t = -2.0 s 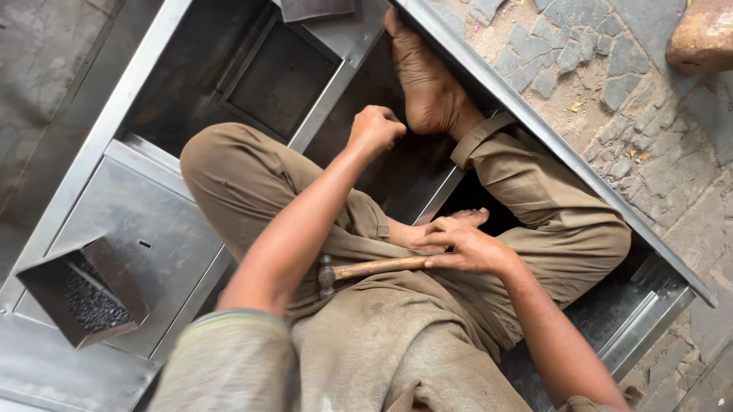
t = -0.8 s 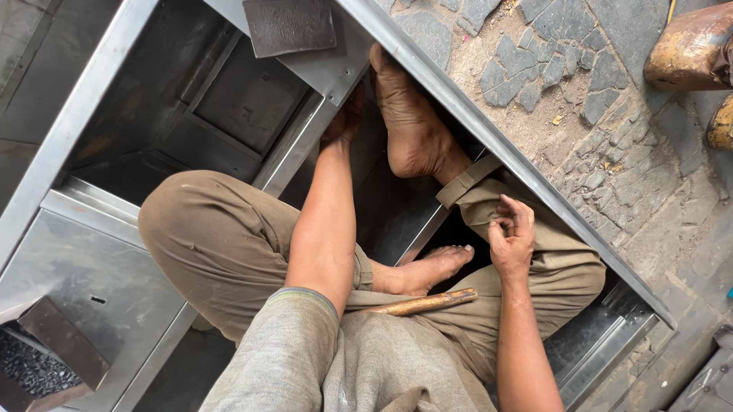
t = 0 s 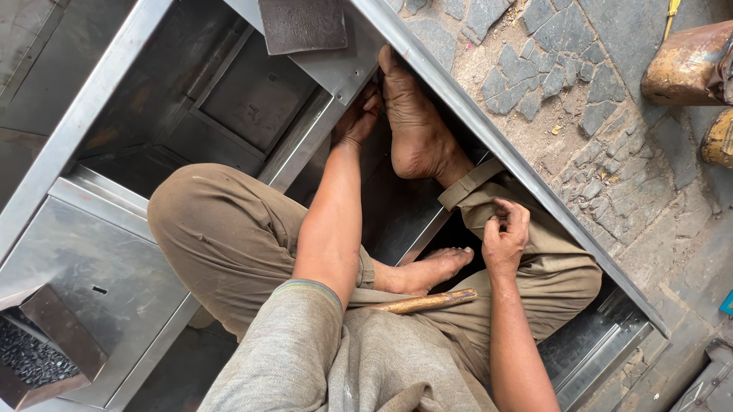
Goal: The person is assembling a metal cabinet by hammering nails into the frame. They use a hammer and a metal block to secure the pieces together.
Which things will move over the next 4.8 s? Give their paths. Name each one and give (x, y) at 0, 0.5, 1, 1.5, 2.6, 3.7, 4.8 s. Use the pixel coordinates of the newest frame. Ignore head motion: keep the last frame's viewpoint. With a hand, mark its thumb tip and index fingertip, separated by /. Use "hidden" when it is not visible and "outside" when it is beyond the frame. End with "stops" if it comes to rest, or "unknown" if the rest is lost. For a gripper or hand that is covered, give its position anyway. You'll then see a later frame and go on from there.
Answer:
ball-peen hammer with wooden handle: (407, 304) (407, 304) (407, 304) (407, 304) (408, 316) (575, 248) (420, 170)
rectangular metal block: (304, 24) (304, 24) (304, 24) (304, 24) (304, 24) (339, 146) hidden
left hand: (347, 80)/(354, 75) (348, 80)/(354, 78) (351, 83)/(356, 81) (352, 82)/(357, 81) (347, 91)/(356, 90) (307, 103)/(347, 118) (333, 71)/(362, 60)
right hand: (495, 219)/(496, 199) (498, 218)/(494, 201) (499, 219)/(496, 202) (500, 219)/(497, 201) (421, 297)/(424, 291) (517, 285)/(507, 273) (414, 226)/(423, 209)

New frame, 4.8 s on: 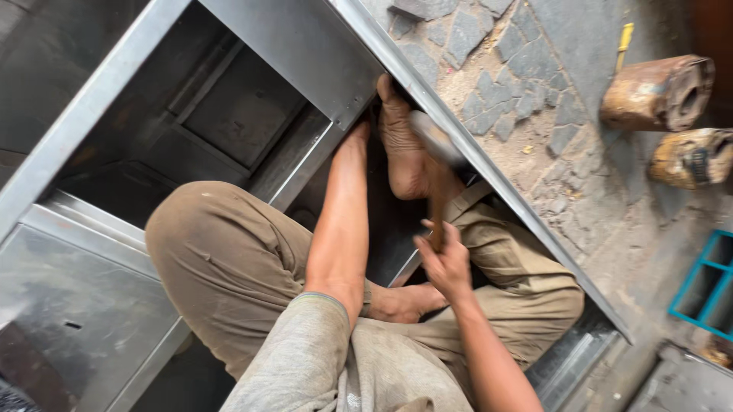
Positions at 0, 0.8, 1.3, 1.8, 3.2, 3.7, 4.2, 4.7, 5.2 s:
ball-peen hammer with wooden handle: (436, 189) (442, 159) (544, 305) (379, 146) (402, 166) (414, 149) (567, 215) (404, 90) (250, 50)
rectangular metal block: hidden hidden hidden hidden hidden hidden (387, 148) (156, 333) (122, 302)
left hand: (334, 77)/(364, 68) (342, 64)/(372, 55) (352, 58)/(384, 49) (350, 57)/(381, 48) (339, 43)/(367, 34) (329, 44)/(356, 34) (357, 118)/(383, 108) (171, 372)/(109, 355) (145, 317)/(103, 307)
right hand: (419, 240)/(428, 223) (417, 208)/(406, 210) (432, 217)/(414, 219) (407, 212)/(394, 216) (407, 215)/(397, 231) (416, 218)/(407, 226) (592, 218)/(555, 198) (432, 164)/(433, 124) (315, 79)/(275, 52)

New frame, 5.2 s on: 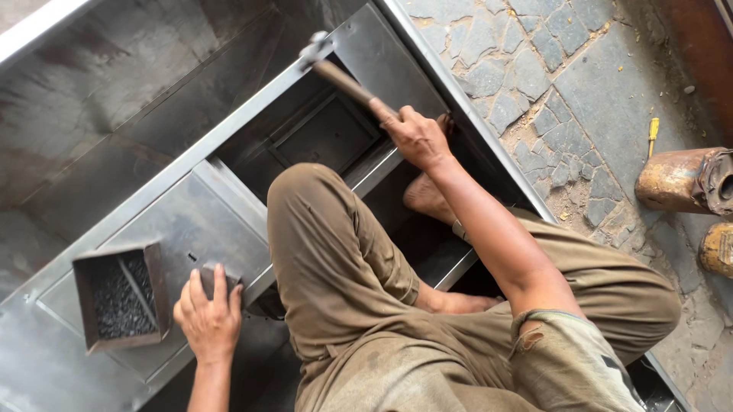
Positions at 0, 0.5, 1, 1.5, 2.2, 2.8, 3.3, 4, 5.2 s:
ball-peen hammer with wooden handle: (364, 96) (394, 74) (408, 91) (416, 103) (395, 135) (441, 134) (433, 138) (411, 112) (373, 53)
rectangular metal block: (218, 284) (212, 289) (205, 283) (197, 278) (183, 275) (181, 276) (179, 276) (194, 278) (190, 275)
thin steel chisel: (137, 291) (137, 291) (137, 291) (137, 291) (137, 291) (137, 291) (137, 291) (137, 291) (110, 252)
left hand: (239, 288)/(218, 267) (235, 283)/(213, 265) (232, 277)/(209, 260) (230, 273)/(207, 256) (221, 270)/(196, 251) (219, 270)/(195, 251) (215, 269)/(191, 251) (224, 274)/(201, 256) (115, 264)/(95, 263)
right hand: (395, 119)/(378, 97) (401, 114)/(397, 86) (420, 128)/(410, 102) (423, 139)/(417, 109) (426, 158)/(423, 121) (442, 174)/(443, 148) (438, 162)/(444, 134) (419, 134)/(420, 107) (382, 74)/(387, 44)

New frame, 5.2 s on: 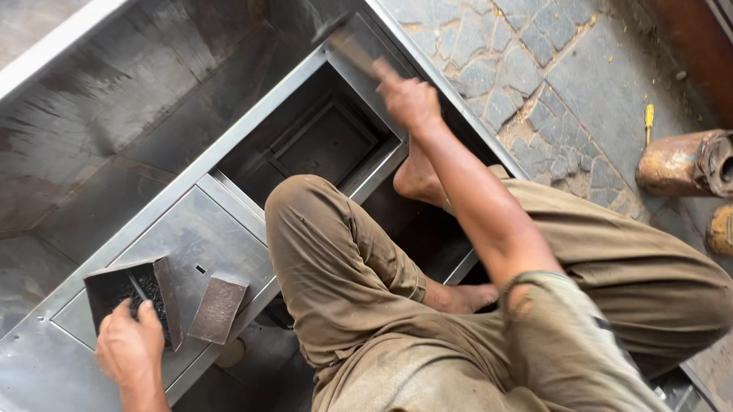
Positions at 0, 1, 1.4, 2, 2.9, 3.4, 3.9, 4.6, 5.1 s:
ball-peen hammer with wooden handle: (369, 65) (414, 102) (420, 119) (444, 134) (442, 232) (518, 232) (482, 215) (468, 204) (474, 195)
thin steel chisel: (140, 291) (137, 287) (135, 296) (83, 300) (392, 128) (421, 119) hidden hidden hidden
left hand: (146, 301)/(127, 302) (146, 296)/(136, 303) (139, 300)/(128, 303) (84, 311)/(78, 307) (388, 134)/(386, 113) (425, 121)/(426, 111) (435, 117)/(435, 108) (451, 112)/(451, 116) (449, 114)/(446, 103)
right hand: (380, 85)/(381, 54) (421, 121)/(424, 98) (431, 136)/(434, 111) (447, 160)/(453, 135) (461, 272)/(461, 242) (526, 274)/(530, 248) (505, 238)/(489, 210) (483, 198)/(451, 193) (486, 207)/(456, 189)

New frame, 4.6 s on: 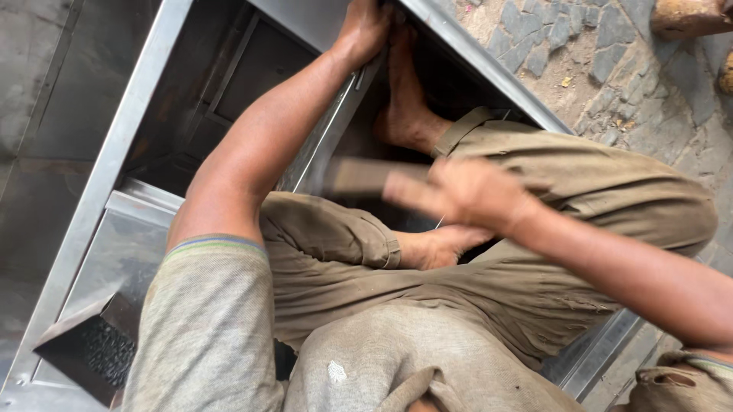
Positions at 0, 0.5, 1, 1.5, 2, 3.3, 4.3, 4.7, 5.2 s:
ball-peen hammer with wooden handle: (412, 180) (424, 154) (410, 207) (405, 207) (366, 146) (293, 68) (408, 300) (473, 156) (426, 148)
thin steel chisel: hidden hidden outside hidden hidden hidden (396, 300) hidden hidden
left hand: (387, 6)/(390, 10) (386, 9)/outside outside outside outside outside (371, 317)/(363, 295) (341, 350)/(347, 355) (337, 323)/(345, 328)
right hand: (431, 165)/(387, 171) (441, 164)/(398, 152) (438, 231)/(422, 203) (428, 229)/(413, 199) (395, 165)/(372, 131) (300, 99)/(261, 81) (414, 329)/(399, 299) (467, 191)/(482, 161) (441, 155)/(440, 139)

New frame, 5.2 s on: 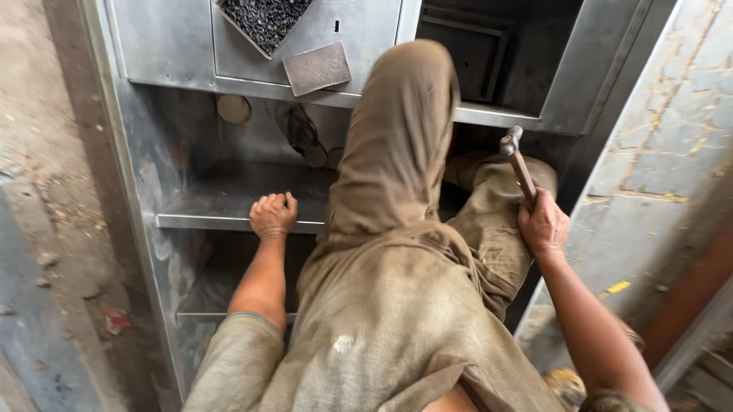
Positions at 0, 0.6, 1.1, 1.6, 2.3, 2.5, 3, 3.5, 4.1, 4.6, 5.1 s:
ball-peen hammer with wooden handle: (526, 183) (528, 213) (521, 226) (526, 215) (540, 223) (539, 225) (630, 188) outside (682, 203) (591, 177) (618, 170)
rectangular metal block: (317, 69) (317, 69) (317, 69) (527, 34) (577, 27) (572, 34) (617, 19) (617, 19) (618, 30) (619, 39) (565, 73)
thin steel chisel: hidden hidden hidden hidden hidden hidden hidden hidden (672, 192) (587, 169) (612, 164)
left hand: (288, 194)/(284, 205) (287, 199)/(281, 206) (333, 120)/(314, 92) (481, 83)/(487, 44) (582, 51)/(587, 42) (583, 55)/(584, 48) (589, 88)/(602, 63) (502, 142)/(502, 126) (573, 40)/(577, 12) (597, 56)/(570, 33) (550, 90)/(548, 70)
right hand: (526, 195)/(538, 189) (540, 226)/(546, 220) (531, 242)/(533, 227) (540, 231)/(547, 225) (552, 236)/(557, 232) (551, 238)/(561, 235) (613, 192)/(607, 192) outside (675, 197)/(673, 204) (586, 166)/(584, 172) (615, 162)/(611, 168)

